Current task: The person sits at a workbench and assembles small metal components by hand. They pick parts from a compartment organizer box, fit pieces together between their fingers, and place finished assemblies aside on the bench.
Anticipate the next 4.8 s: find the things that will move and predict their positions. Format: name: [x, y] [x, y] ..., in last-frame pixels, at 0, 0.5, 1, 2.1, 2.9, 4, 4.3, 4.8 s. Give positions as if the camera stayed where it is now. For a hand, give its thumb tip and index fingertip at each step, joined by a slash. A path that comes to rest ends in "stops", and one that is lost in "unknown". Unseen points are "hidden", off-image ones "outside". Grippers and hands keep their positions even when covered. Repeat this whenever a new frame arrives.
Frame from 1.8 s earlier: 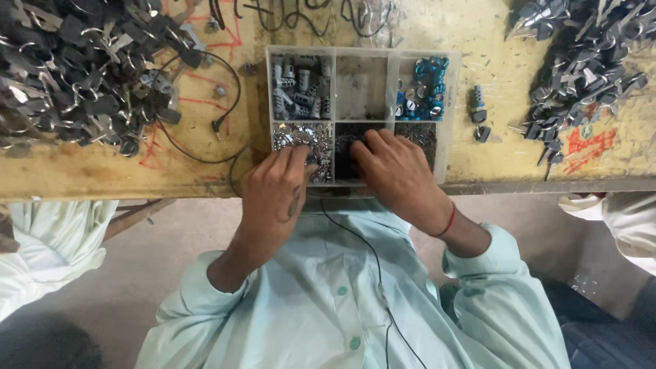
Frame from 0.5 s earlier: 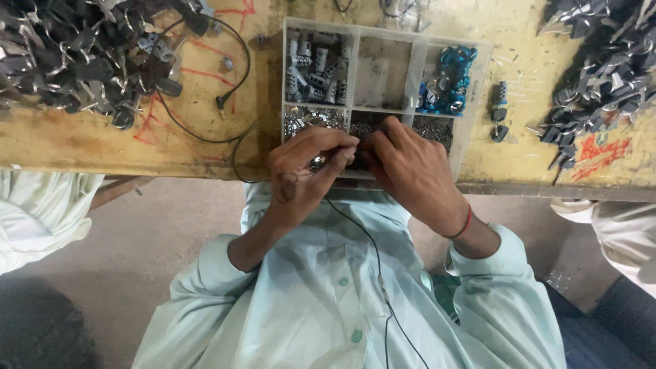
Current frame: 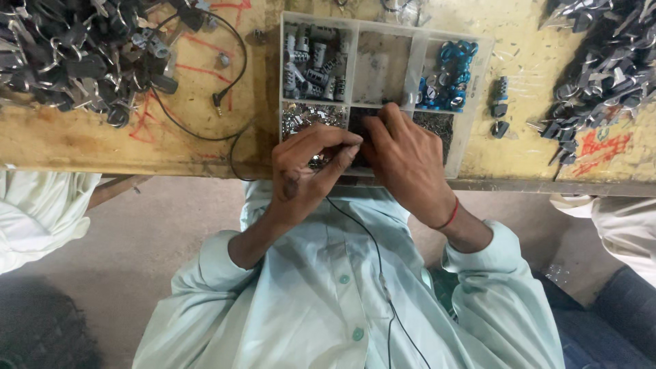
grey slotted lock cylinder: hidden hidden hidden hidden hidden [382, 146] [395, 162] [391, 164]
left hand: [352, 147]/[353, 136] [371, 152]/[374, 138] [383, 164]/[387, 152] [379, 162]/[380, 154] [389, 177]/[390, 166] [362, 164]/[368, 159] [374, 169]/[375, 162] [384, 173]/[376, 170]
right hand: [365, 143]/[368, 128] [390, 159]/[395, 150] [402, 171]/[400, 164] [439, 147]/[445, 139] [399, 174]/[408, 165] [388, 149]/[392, 129] [408, 163]/[396, 144] [415, 169]/[402, 156]

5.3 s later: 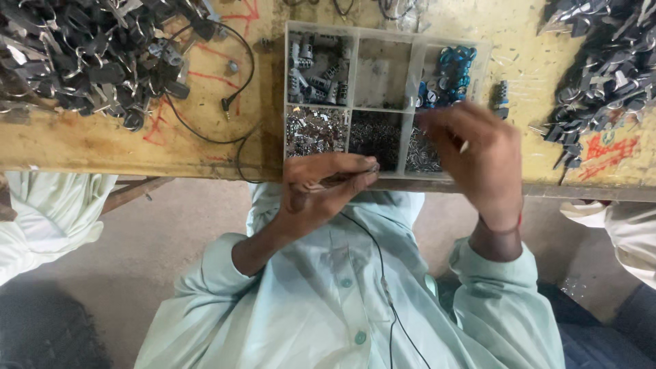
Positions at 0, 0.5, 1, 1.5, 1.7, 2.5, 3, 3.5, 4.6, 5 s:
lock cylinder with pair of black keys: [501, 105] [501, 105] [501, 105] [501, 105] [503, 120] [399, 158] hidden hidden hidden hidden
grey slotted lock cylinder: [369, 169] [380, 163] [382, 178] [389, 174] [385, 170] [379, 179] hidden hidden hidden hidden
blue lock cap: hidden [403, 163] [390, 180] [401, 177] [396, 173] hidden hidden hidden hidden hidden
left hand: [369, 175]/[369, 161] [373, 180]/[382, 170] [376, 194]/[379, 186] [395, 188]/[402, 164] [391, 180]/[397, 158] [377, 189]/[388, 167] [346, 169]/[332, 178] [328, 156]/[319, 153] [367, 166]/[372, 153] [372, 171]/[380, 156]
right hand: [417, 127]/[409, 115] [418, 165]/[407, 149] [402, 182]/[398, 167] [483, 144]/[501, 123] [493, 149]/[524, 136] [382, 206]/[404, 166] [424, 105]/[442, 73] [379, 161]/[389, 155] [389, 165]/[377, 166] [391, 161]/[375, 162]

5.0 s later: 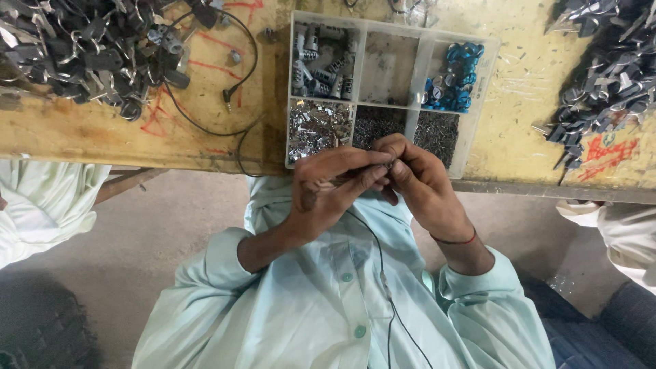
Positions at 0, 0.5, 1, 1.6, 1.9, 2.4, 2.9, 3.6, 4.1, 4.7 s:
left hand: [376, 172]/[385, 157] [376, 181]/[379, 175] [372, 179]/[373, 172] [381, 180]/[384, 174] [375, 179]/[379, 172] [361, 179]/[366, 178] [362, 180]/[365, 177] [355, 179]/[360, 175] [369, 174]/[362, 173] [368, 167]/[364, 151]
right hand: [394, 162]/[379, 163] [395, 174]/[407, 155] [430, 150]/[435, 142] [394, 186]/[400, 176] [390, 180]/[387, 176] [342, 68]/[342, 59] [353, 87]/[344, 68] [383, 167]/[382, 139] [388, 167]/[387, 145] [381, 166]/[378, 144]

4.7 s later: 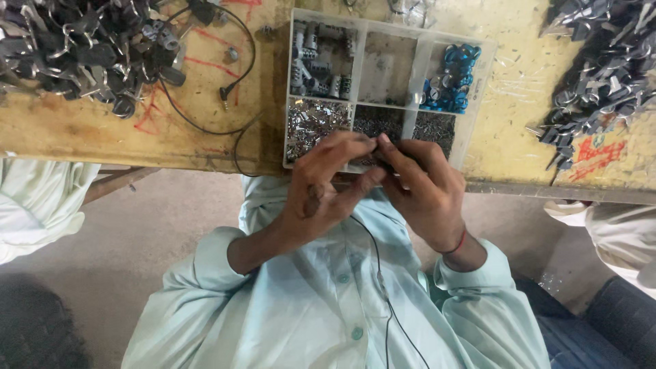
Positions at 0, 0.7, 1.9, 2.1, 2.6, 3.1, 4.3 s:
grey slotted lock cylinder: [377, 156] [380, 163] [386, 179] [388, 182] [379, 157] [383, 158] [379, 164]
blue lock cap: hidden hidden [388, 183] [392, 184] [390, 159] [394, 160] [391, 168]
pair of black keys on a ring: hidden hidden hidden hidden hidden [520, 72] [510, 148]
left hand: [368, 167]/[364, 151] [370, 173]/[383, 166] [378, 195]/[385, 180] [389, 190]/[402, 164] [386, 164]/[395, 147] [388, 169]/[400, 151] [384, 171]/[395, 154]
right hand: [380, 166]/[378, 144] [435, 89]/[435, 80] [402, 182]/[410, 158] [395, 184]/[400, 157] [563, 45]/[576, 27] [567, 66]/[577, 61] [537, 138]/[516, 122]

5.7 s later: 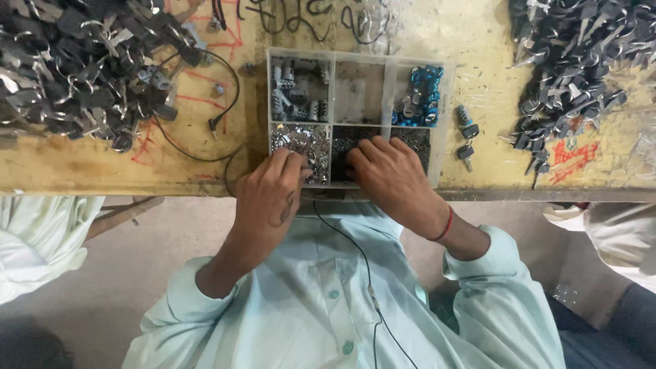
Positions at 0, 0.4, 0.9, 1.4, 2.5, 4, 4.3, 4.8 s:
left hand: [308, 172]/[302, 168] [307, 173]/[299, 170] [351, 182]/[353, 172] [356, 183]/[359, 171] [357, 185]/[358, 171] [357, 188]/[363, 183] [356, 195]/[361, 186] [358, 195]/[359, 185]
right hand: [353, 172]/[358, 167] [354, 174]/[361, 167] [369, 184]/[372, 182] [372, 177]/[369, 179] [375, 181]/[376, 179] [371, 199]/[375, 190] stops

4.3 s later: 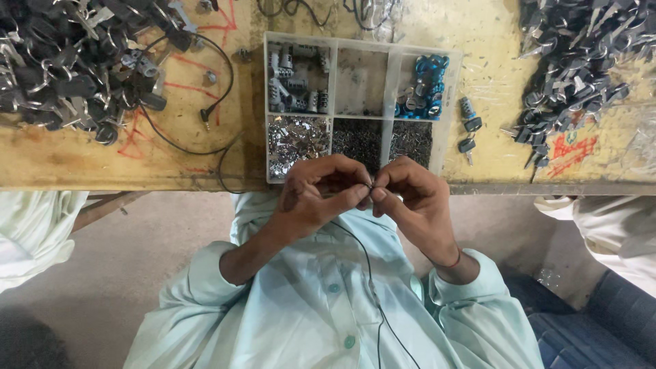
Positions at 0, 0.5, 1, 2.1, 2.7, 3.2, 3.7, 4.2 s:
grey slotted lock cylinder: hidden hidden hidden hidden hidden hidden [362, 147] [369, 169]
left hand: [359, 192]/[364, 183] [361, 192]/[362, 182] [359, 195]/[361, 187] [349, 195]/[353, 192] [349, 195]/[354, 191] [352, 192]/[355, 186] [343, 173]/[348, 172] [363, 181]/[358, 180]
right hand: [377, 193]/[378, 189] [379, 195]/[379, 192] [376, 197]/[376, 193] [351, 90]/[356, 81] [326, 70]/[331, 56] [320, 84]/[327, 69] [372, 152]/[373, 127] [390, 176]/[373, 161]

